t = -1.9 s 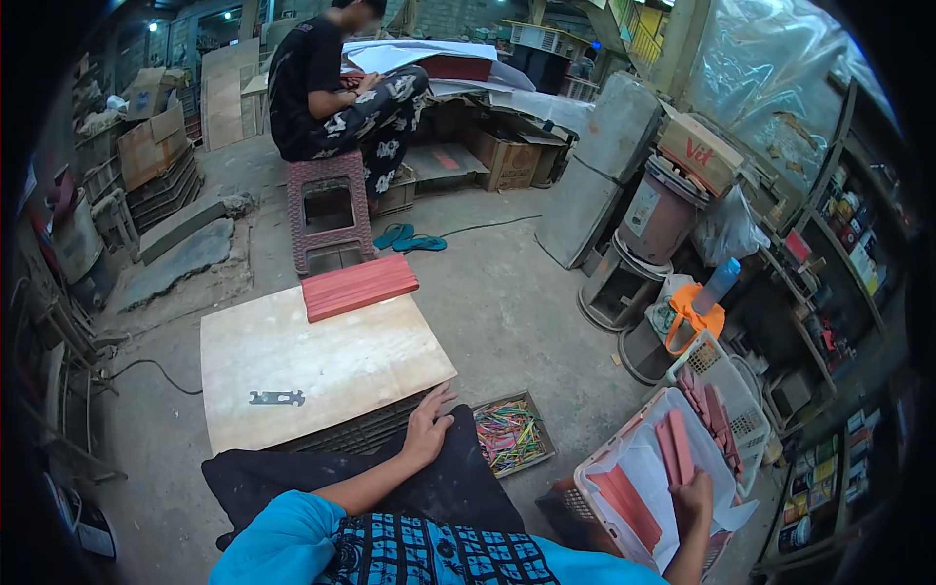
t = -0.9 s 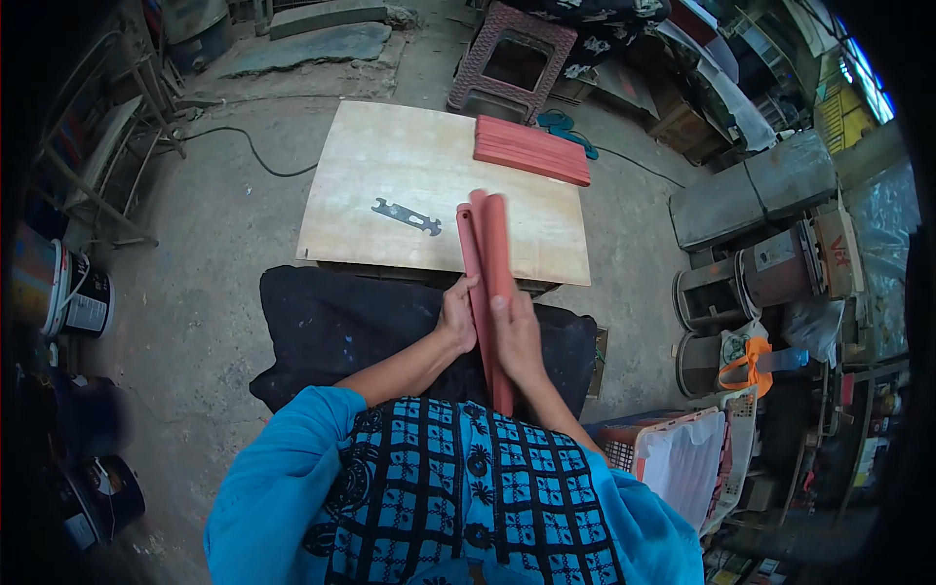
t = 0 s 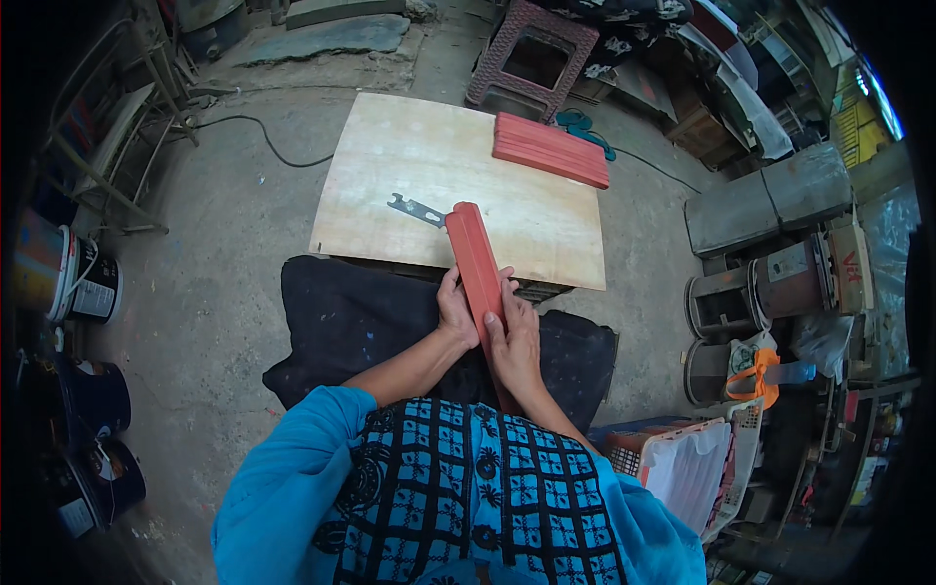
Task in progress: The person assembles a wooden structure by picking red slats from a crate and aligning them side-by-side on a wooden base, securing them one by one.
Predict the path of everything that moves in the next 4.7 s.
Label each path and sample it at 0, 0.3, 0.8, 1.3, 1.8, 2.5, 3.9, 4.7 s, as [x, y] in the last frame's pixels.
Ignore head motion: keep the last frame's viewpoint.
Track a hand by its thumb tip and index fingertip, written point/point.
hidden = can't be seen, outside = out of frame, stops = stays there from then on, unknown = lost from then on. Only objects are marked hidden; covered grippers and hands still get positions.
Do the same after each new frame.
bundle of red wooden slats: [481, 295] [478, 305] [484, 298] [472, 294] [551, 209] [554, 190] [548, 185] [551, 181]
left hand: [459, 267]/[499, 262] [449, 269]/[493, 270] [448, 270]/[489, 269] [449, 269]/[487, 273] [450, 249]/[454, 231] [496, 203]/[480, 164] [488, 181]/[482, 150] [483, 188]/[478, 144]
right hand: [492, 317]/[509, 281] [507, 308]/[517, 277] [505, 314]/[511, 286] [464, 332]/[494, 290] [552, 239]/[559, 192] [568, 213]/[573, 183] [621, 193]/[604, 186] [626, 198]/[619, 195]

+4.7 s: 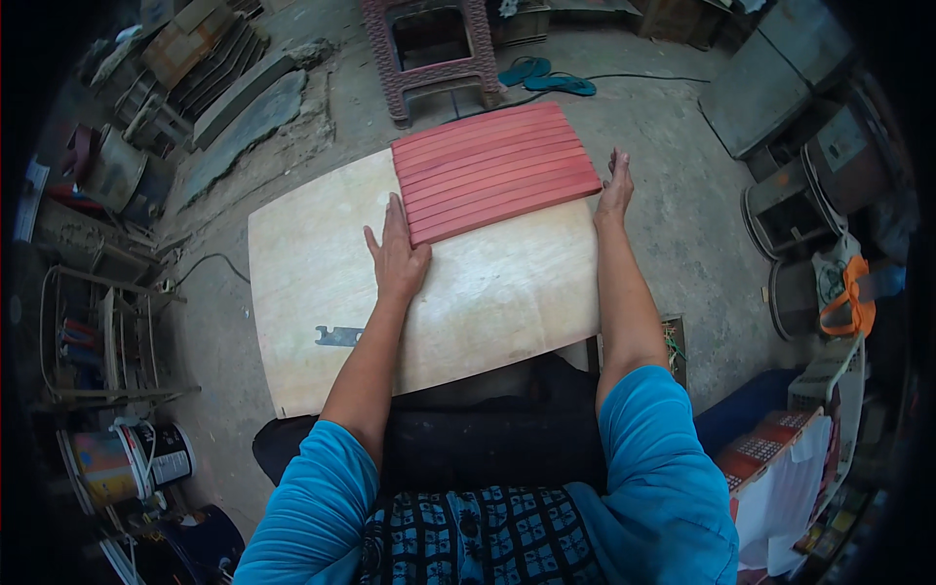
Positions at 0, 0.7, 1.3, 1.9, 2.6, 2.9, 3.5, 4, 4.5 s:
bundle of red wooden slats: hidden [722, 503] [718, 495] [719, 500] [793, 505] [630, 317] [517, 278] [520, 271] [522, 230]
left hand: [427, 244]/[392, 196] [395, 243]/[369, 207] [449, 292]/[423, 242] [453, 313]/[425, 261] [424, 339]/[408, 300] [433, 368]/[417, 325] [428, 376]/[419, 338] [450, 339]/[412, 291] [459, 271]/[420, 236]
right hand: [623, 155]/[614, 150] [719, 506]/[740, 486] [714, 506]/[722, 489] [712, 511]/[716, 491] [775, 529]/[788, 505] [645, 351]/[657, 316] [524, 276]/[527, 256] [577, 301]/[607, 262] [592, 231]/[620, 194]

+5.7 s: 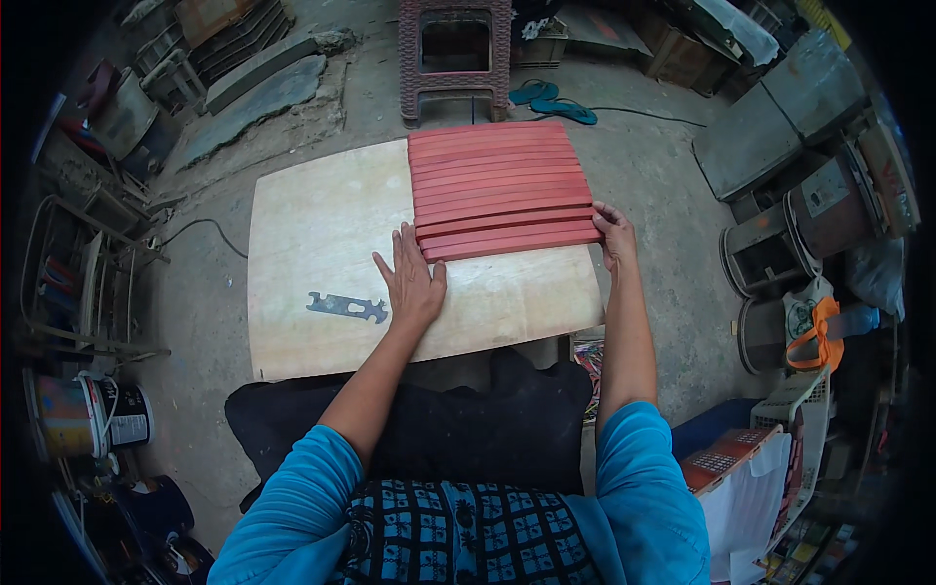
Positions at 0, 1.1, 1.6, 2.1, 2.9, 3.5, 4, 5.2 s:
right hand: [595, 208]/[593, 201] [616, 197]/[589, 189] [643, 219]/[633, 212] [701, 515]/[719, 494] [756, 483]/[770, 476] [795, 410]/[784, 411] [786, 462]/[794, 455] [782, 440]/[791, 433]

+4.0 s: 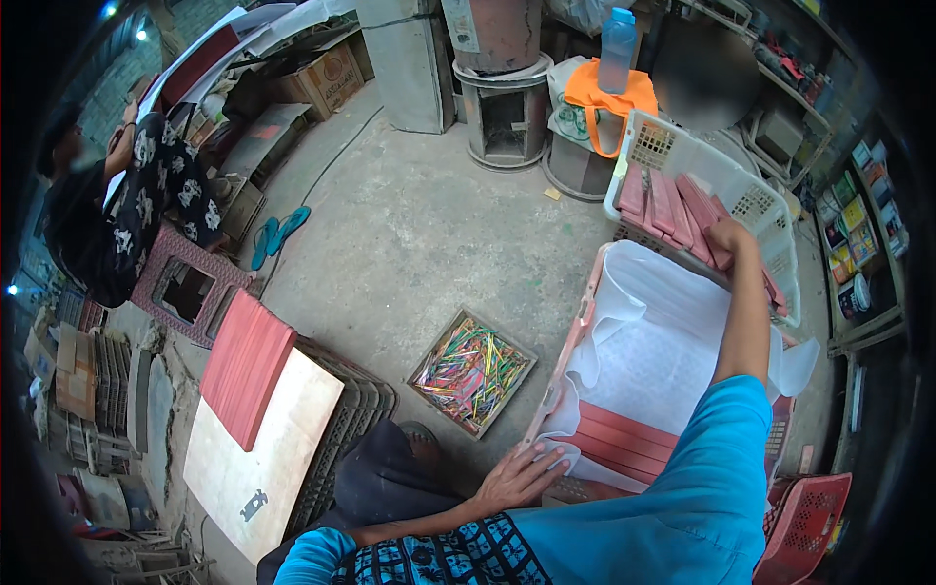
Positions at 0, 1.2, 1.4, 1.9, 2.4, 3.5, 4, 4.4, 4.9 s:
single red slat with holes: hidden [671, 214] [674, 207] [642, 214] [235, 473] [372, 531] [352, 510] [451, 369] [697, 280]
left hand: [544, 482]/[564, 462] [530, 484]/[562, 450] [529, 484]/[560, 448] [458, 428]/[462, 360] [260, 509]/[251, 458] [280, 511]/[287, 487] [295, 523]/[282, 506] [306, 492]/[292, 467] [298, 501]/[299, 480]
right hand: [702, 230]/[708, 210] [655, 232]/[662, 212] [665, 221]/[670, 205] [737, 347]/[738, 319] [353, 526]/[338, 500] [488, 542]/[511, 538] [411, 490]/[432, 482] [575, 405]/[587, 430] [720, 312]/[699, 328]

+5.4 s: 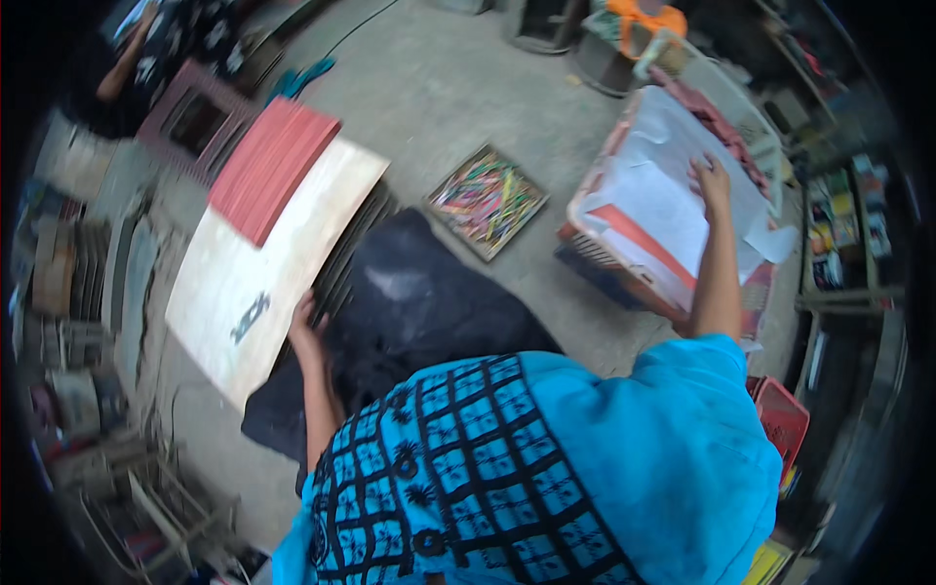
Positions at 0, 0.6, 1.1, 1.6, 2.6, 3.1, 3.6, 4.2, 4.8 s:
bundle of red wooden slats: [643, 241] [638, 238] [631, 236] [642, 238] [665, 220] [496, 178] [337, 314] [319, 320] [309, 205]
left hand: [302, 306]/[306, 292] [295, 547]/[520, 544] [600, 321]/[640, 278] [591, 285]/[636, 267] [596, 268]/[644, 246] [476, 181]/[492, 150] [306, 298]/[321, 265] [292, 313]/[300, 279] [298, 297]/[271, 291]
right hand: [685, 162]/[698, 155] [631, 266]/[633, 216] [630, 263]/[628, 226] [627, 255]/[624, 240] [661, 230]/[655, 216] [485, 174]/[491, 148] [340, 300]/[323, 257] [326, 342]/[306, 268] [342, 210]/[286, 195]

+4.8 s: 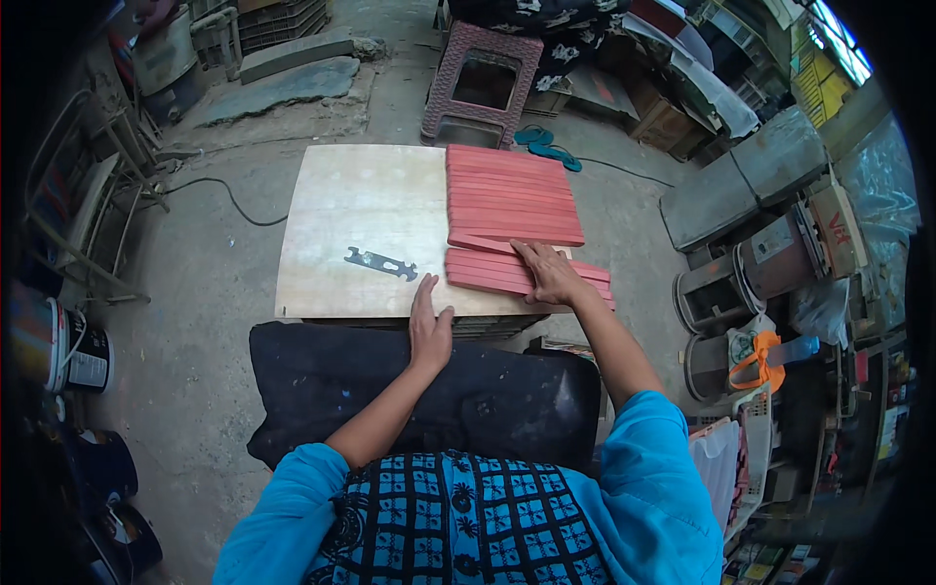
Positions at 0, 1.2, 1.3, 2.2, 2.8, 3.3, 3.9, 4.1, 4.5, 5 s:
bundle of red wooden slats: [526, 272] [508, 268] [513, 266] [520, 262] stops
bundle of red wooden slats: hidden hidden hidden [624, 492] [630, 502] [632, 498] [635, 493] [662, 500] [713, 407] [456, 335]
right hand: [531, 300]/[516, 240] [572, 283]/[581, 257] [576, 281]/[583, 256] [615, 506]/[618, 493] [624, 498]/[633, 485] [630, 484]/[641, 465] [627, 487]/[642, 468] [653, 492]/[676, 476] [710, 384]/[740, 346] [463, 343]/[488, 306]

